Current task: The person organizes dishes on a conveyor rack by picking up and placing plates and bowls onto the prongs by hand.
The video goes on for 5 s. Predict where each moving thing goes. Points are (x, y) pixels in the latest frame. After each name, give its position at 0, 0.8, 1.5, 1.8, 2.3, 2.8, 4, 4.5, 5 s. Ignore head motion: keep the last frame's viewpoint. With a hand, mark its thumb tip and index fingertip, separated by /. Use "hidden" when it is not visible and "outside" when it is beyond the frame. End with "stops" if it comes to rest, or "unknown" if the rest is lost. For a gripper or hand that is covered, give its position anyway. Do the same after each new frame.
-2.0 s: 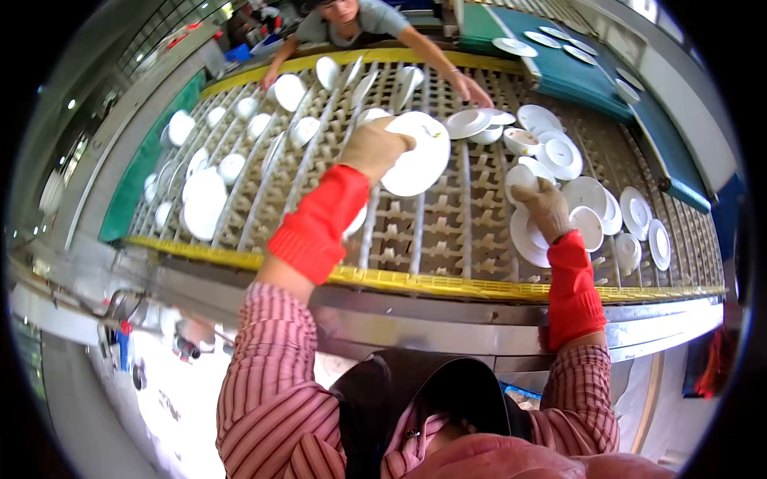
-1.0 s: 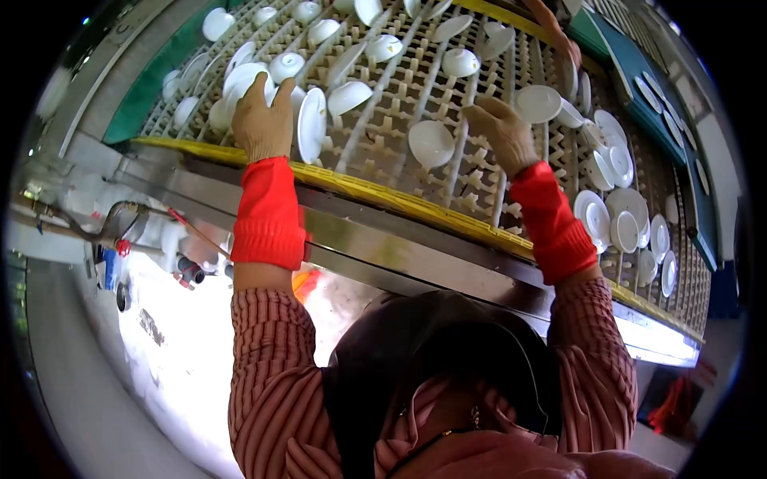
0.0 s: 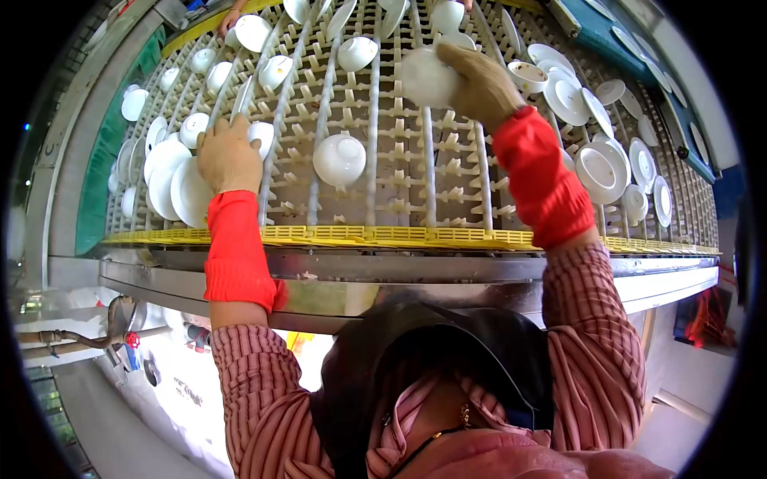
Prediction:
white plate: (429, 77) (454, 62) stops
white plate: (546, 179) (546, 179) (563, 181) (555, 173) (405, 107) (266, 130) (274, 180) stops
small white bowl: (596, 168) (596, 168) (591, 171) (581, 164) (515, 197) stops
white plate: (609, 162) (609, 162) (608, 189) (606, 187) (583, 154) (455, 116) stops
white plate: hidden hidden hidden hidden hidden hidden (575, 67) (517, 99) (517, 99)
left hand: (255, 144)/(243, 123) (395, 161)/(398, 134) (549, 194)/(567, 176) (549, 196)/(567, 166) (392, 132)/(399, 118) (319, 132)/(272, 105) (527, 158)/(521, 117) (549, 164)/(546, 117) (597, 166)/(599, 159)
right hand: (442, 73)/(438, 56) (503, 98)/(490, 67) (596, 156)/(611, 147) (601, 154)/(595, 151) (600, 126)/(589, 114) (533, 79)/(530, 75) (580, 71)/(583, 44) (574, 112)/(587, 89) (584, 123)/(580, 90)

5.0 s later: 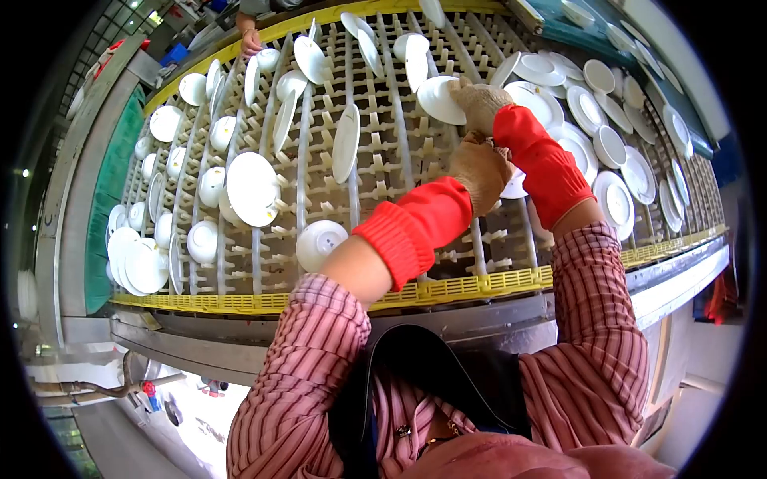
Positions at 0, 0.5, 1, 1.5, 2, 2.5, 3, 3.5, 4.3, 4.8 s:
white plate with yellow stain: (513, 180) (396, 127) (373, 193) stops
white plate: (443, 101) (472, 82) (396, 115) (396, 115) (396, 115) (396, 115) hidden hidden hidden hidden
white plate: hidden hidden (567, 166) (567, 166) (567, 166) (567, 166) (553, 145) (560, 157) (454, 223) (478, 229)
small white bowl: hidden hidden hidden hidden hidden (608, 152) (609, 155) (598, 157) (507, 153) (507, 153)
white plate: hidden hidden hidden hidden hidden hidden hidden hidden (590, 123) (592, 168)
left hand: (490, 176)/(495, 164) (394, 144)/(370, 141) (397, 198)/(346, 145) (456, 285)/(442, 245) (436, 244)/(428, 227) (583, 244)/(590, 192) (564, 158)/(565, 129) (566, 155)/(545, 133) (461, 189)/(414, 183) (578, 175)/(562, 149)
right hand: (468, 125)/(455, 86) (480, 59)/(483, 59) (475, 108)/(491, 72) (522, 113)/(522, 103) (536, 73)/(516, 76) (602, 180)/(613, 152) (608, 178)/(619, 140) (596, 174)/(595, 151) (589, 139)/(596, 114) (603, 126)/(605, 119)

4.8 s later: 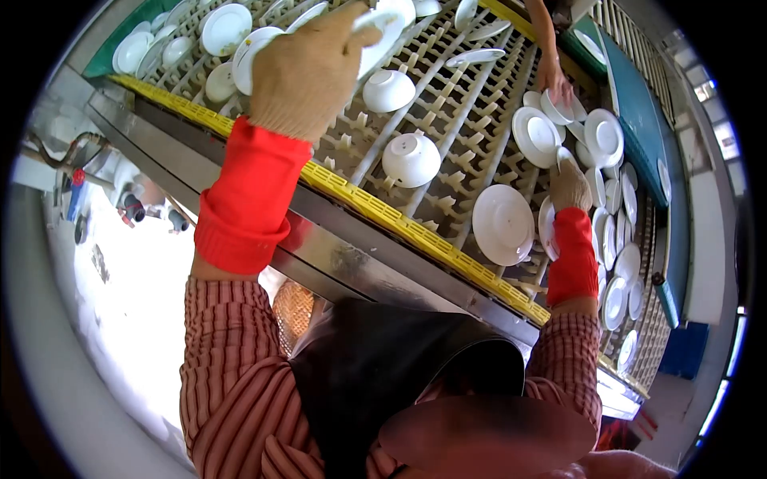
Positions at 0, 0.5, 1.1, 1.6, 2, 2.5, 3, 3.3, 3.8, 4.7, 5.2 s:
white plate: (295, 91) (282, 73) (282, 73) (282, 73) (282, 73) (282, 73) (282, 73) hidden hidden hidden hidden
white plate: (378, 36) (303, 88) stops
white plate: (536, 137) (524, 101) (457, 89) stops
white plate: (503, 224) (503, 224) (518, 227) (527, 228) (558, 205) (374, 19) (379, 22) stops
white plate: hidden hidden (535, 130) (537, 95) (511, 96) stops
white plate: hidden hidden (564, 226) (564, 226) (564, 226) (578, 217) (568, 134) (533, 130) stops
white plate: hidden hidden hidden hidden hidden hidden (585, 270) (585, 270) (587, 275) (482, 147) (500, 180)
white plate: hidden hidden hidden hidden hidden hidden hidden hidden (615, 231) (575, 204) (594, 213)
left hand: (361, 40)/(362, 22) (418, 117)/(413, 77) (492, 224)/(522, 219) (509, 228)/(523, 214) (546, 189)/(536, 188) (430, 38)/(407, 33) (555, 232)/(569, 194) (534, 276)/(569, 247) (554, 287)/(581, 261) (490, 172)/(460, 145) (590, 256)/(616, 232)
right hand: (553, 164)/(562, 164) (559, 111)/(550, 83) (535, 164)/(557, 124) (557, 96)/(556, 86) (552, 173)/(572, 143) (554, 228)/(574, 195) (588, 152)/(593, 131) (614, 185)/(620, 173) (593, 237)/(620, 222) (602, 193)/(591, 177) (614, 264)/(641, 244)

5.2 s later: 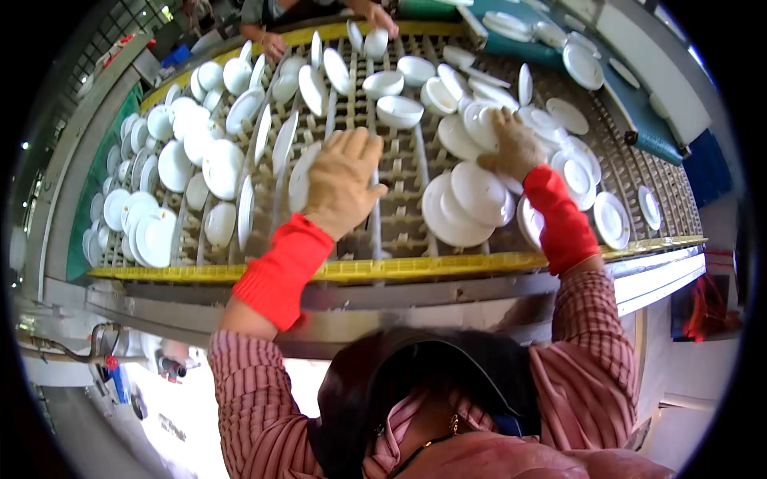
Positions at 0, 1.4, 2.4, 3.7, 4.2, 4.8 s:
white plate: (482, 194) (482, 194) (403, 177) (386, 123) stops
white plate: (465, 204) (465, 204) (465, 204) (378, 178) (401, 157) (401, 157)
white plate: hidden hidden hidden (454, 149) (446, 147) (462, 130)
large white plate: hidden hidden hidden (497, 89) (495, 100) (442, 125)
left hand: (383, 186)/(379, 142) (341, 189)/(324, 180) (406, 149)/(384, 128) (367, 144)/(353, 134) (433, 161)/(432, 149) (462, 150)/(444, 110)
right hand: (483, 157)/(496, 112) (388, 95)/(388, 92) (478, 114)/(476, 94) (496, 108)/(506, 92) (510, 86)/(509, 75) (481, 110)/(479, 101)

